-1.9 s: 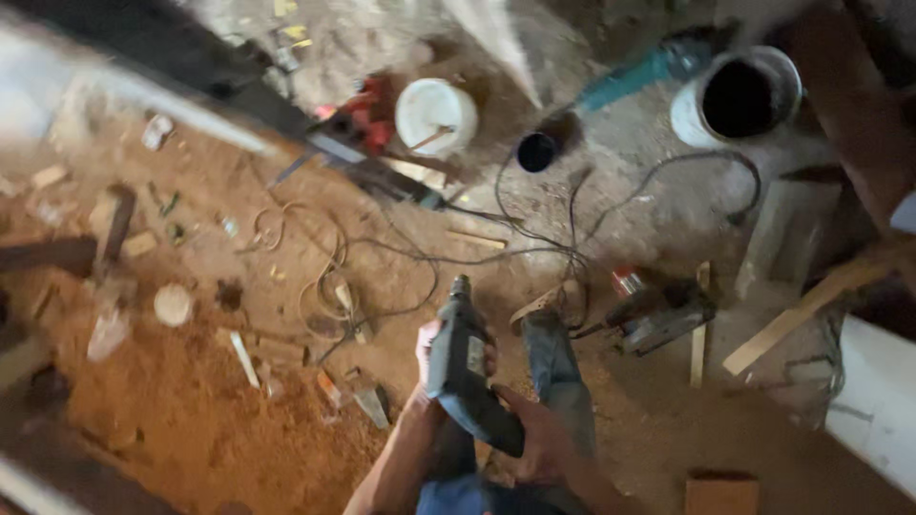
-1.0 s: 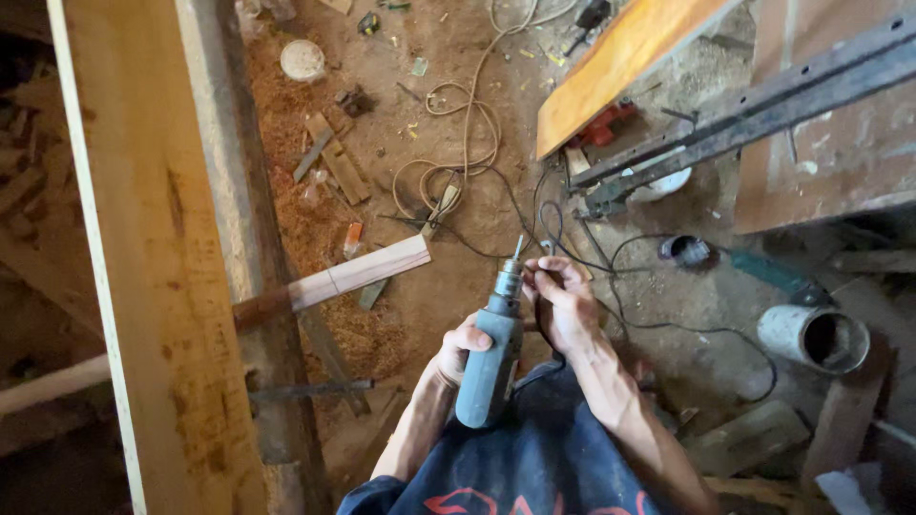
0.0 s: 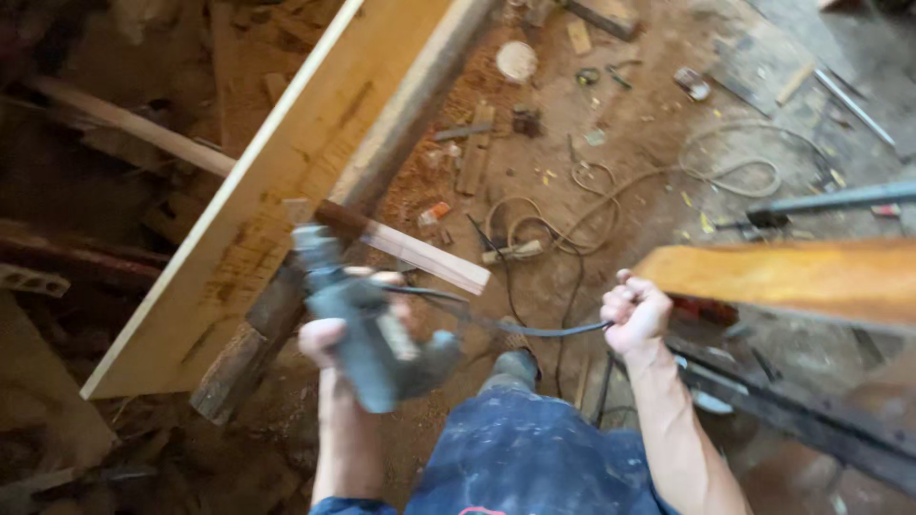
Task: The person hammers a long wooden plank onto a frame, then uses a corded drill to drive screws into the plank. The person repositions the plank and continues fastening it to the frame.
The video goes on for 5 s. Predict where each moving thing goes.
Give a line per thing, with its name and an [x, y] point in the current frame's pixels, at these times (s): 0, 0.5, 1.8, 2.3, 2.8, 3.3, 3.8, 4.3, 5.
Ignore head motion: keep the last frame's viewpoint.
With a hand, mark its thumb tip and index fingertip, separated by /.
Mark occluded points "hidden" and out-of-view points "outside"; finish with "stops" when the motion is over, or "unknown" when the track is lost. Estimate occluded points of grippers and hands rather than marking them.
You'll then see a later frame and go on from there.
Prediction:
blue-grey corded drill: [361, 332] [542, 316] [564, 278] [557, 283] stops
cream power strip: [512, 253] [512, 253] [512, 253] [528, 259] [529, 275] [530, 289] [530, 288] [534, 299] [530, 288]
left hand: [317, 327]/[364, 266] [542, 313]/[567, 273] [564, 270]/[555, 271] [556, 275]/[549, 277] [560, 271]/[551, 275] [562, 274]/[549, 282] [561, 275]/[551, 284] [560, 275]/[548, 286] [555, 272]/[540, 284]
right hand: [633, 277]/[633, 280] [593, 203]/[602, 173] [559, 244]/[564, 237] [560, 256]/[567, 255] [563, 274]/[568, 271] [563, 297]/[569, 297] [562, 297]/[564, 301] [558, 313]/[562, 318] [554, 295]/[563, 300]

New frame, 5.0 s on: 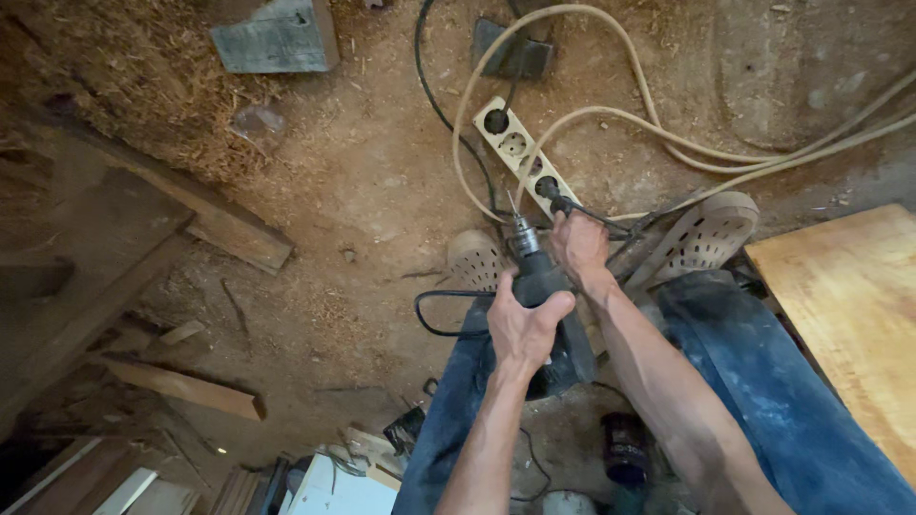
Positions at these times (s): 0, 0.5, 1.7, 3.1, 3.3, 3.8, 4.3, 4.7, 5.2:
cream power strip: [524, 157] [522, 178] hidden outside stops
left hand: [565, 296]/[524, 270] [556, 313]/[528, 286] unknown
right hand: [556, 217]/[568, 227] [553, 235]/[564, 235] unknown

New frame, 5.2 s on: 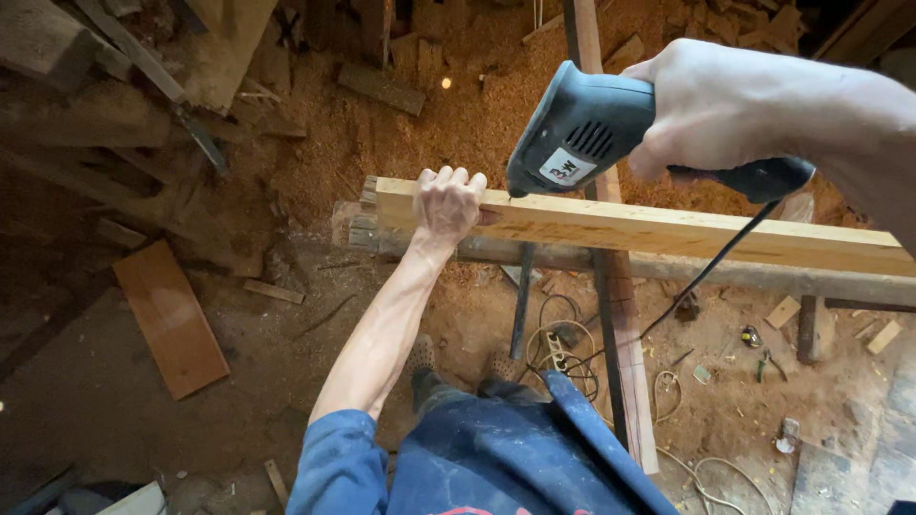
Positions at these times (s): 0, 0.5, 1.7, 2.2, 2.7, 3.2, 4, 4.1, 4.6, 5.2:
blue-grey corded drill: [594, 132] [588, 137] [584, 138] [564, 125] [558, 123] [565, 126] [573, 142] stops
right hand: [653, 172]/[627, 145] [646, 176]/[608, 139] [650, 168]/[613, 128] [624, 159]/[601, 131] [614, 155]/[597, 134] [621, 161]/[601, 138] [608, 182]/[605, 149] [603, 181]/[601, 148] [599, 182]/[600, 153] [619, 177]/[601, 146]

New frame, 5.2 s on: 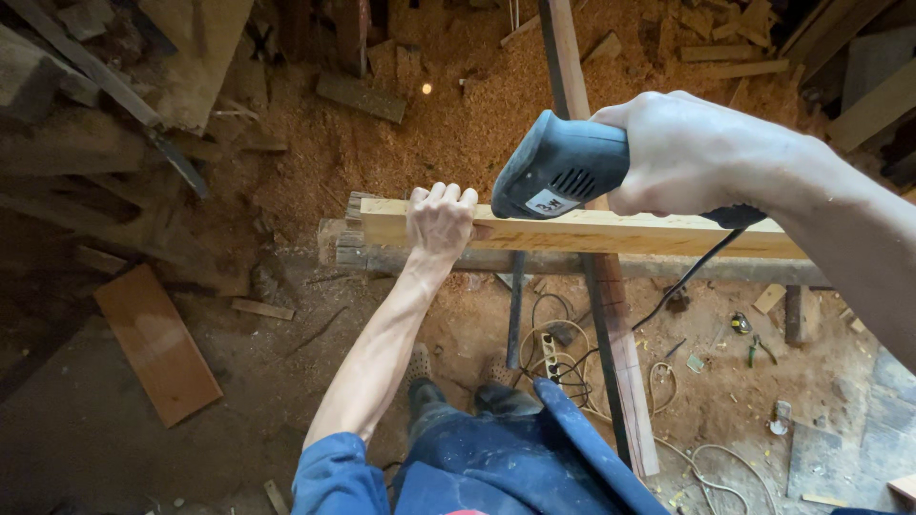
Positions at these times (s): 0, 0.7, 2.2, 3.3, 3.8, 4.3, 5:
blue-grey corded drill: [565, 166] [560, 166] outside [860, 163] [858, 157] [840, 134] [829, 131]
left hand: [467, 199]/[465, 206] [465, 201]/[461, 209] [555, 208]/[552, 186] [615, 184]/[620, 188] [619, 182]/[621, 187] [620, 186]/[625, 185] [628, 207]/[626, 189]
right hand: [621, 204]/[598, 167] [617, 205]/[595, 170] outside/[912, 149] [888, 219]/[872, 177] [886, 210]/[875, 174] [893, 186]/[877, 160] [902, 173]/[843, 128]

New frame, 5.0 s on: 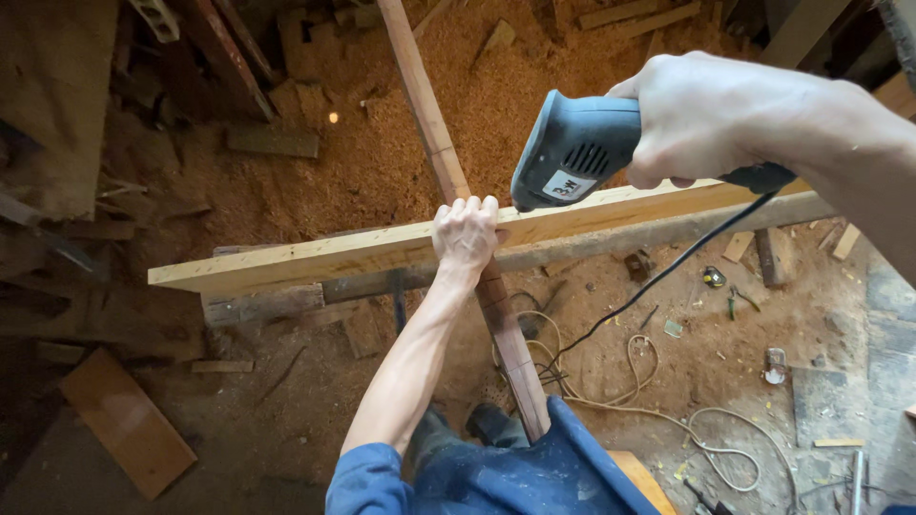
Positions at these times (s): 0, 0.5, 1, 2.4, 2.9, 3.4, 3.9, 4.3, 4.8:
blue-grey corded drill: [584, 146] [581, 145] [578, 149] [603, 146] [607, 147] [612, 151] stops
left hand: [500, 229]/[487, 215] [497, 224]/[489, 216] [503, 236]/[498, 180] [596, 79]/[577, 120] [594, 80]/[577, 120] [594, 87]/[580, 126] stops
right hand: [652, 180]/[608, 136] [648, 175]/[606, 131] [656, 177]/[617, 151] [653, 192]/[633, 167] [644, 198]/[632, 166] [636, 206]/[628, 170] [633, 205]/[621, 168] stops

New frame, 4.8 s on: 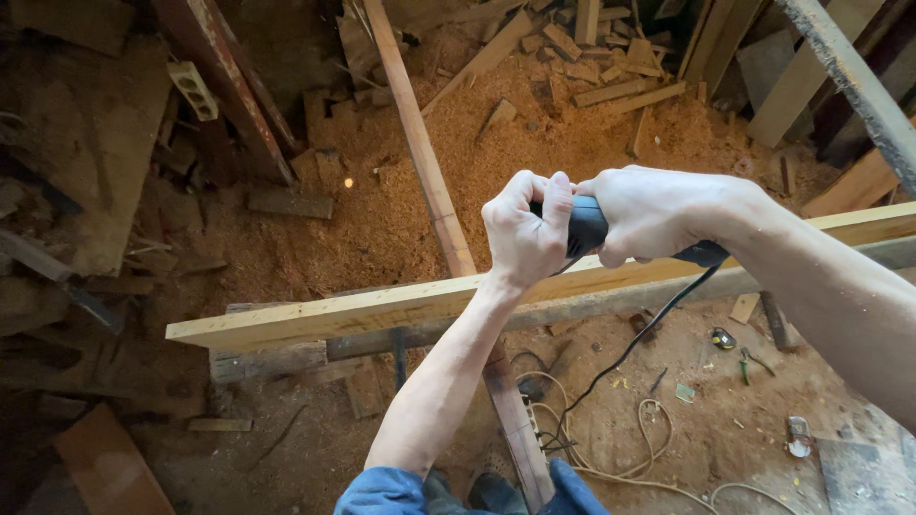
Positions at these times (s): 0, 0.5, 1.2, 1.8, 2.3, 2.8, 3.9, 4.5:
blue-grey corded drill: [584, 225] [583, 225] [575, 221] [581, 203] [633, 195] [626, 192] stops
left hand: [562, 176]/[555, 203] [561, 178]/[555, 202] [555, 164]/[558, 179] [482, 227]/[480, 240] [517, 238]/[508, 250] [517, 247]/[513, 251] [614, 144]/[603, 138] [605, 141]/[606, 152]
right hand: [607, 267]/[595, 237] [605, 268]/[595, 239] [590, 260]/[598, 244] [609, 240]/[593, 221] [650, 232]/[645, 212] [645, 225]/[637, 202] [655, 225]/[657, 219] [649, 228]/[657, 221]

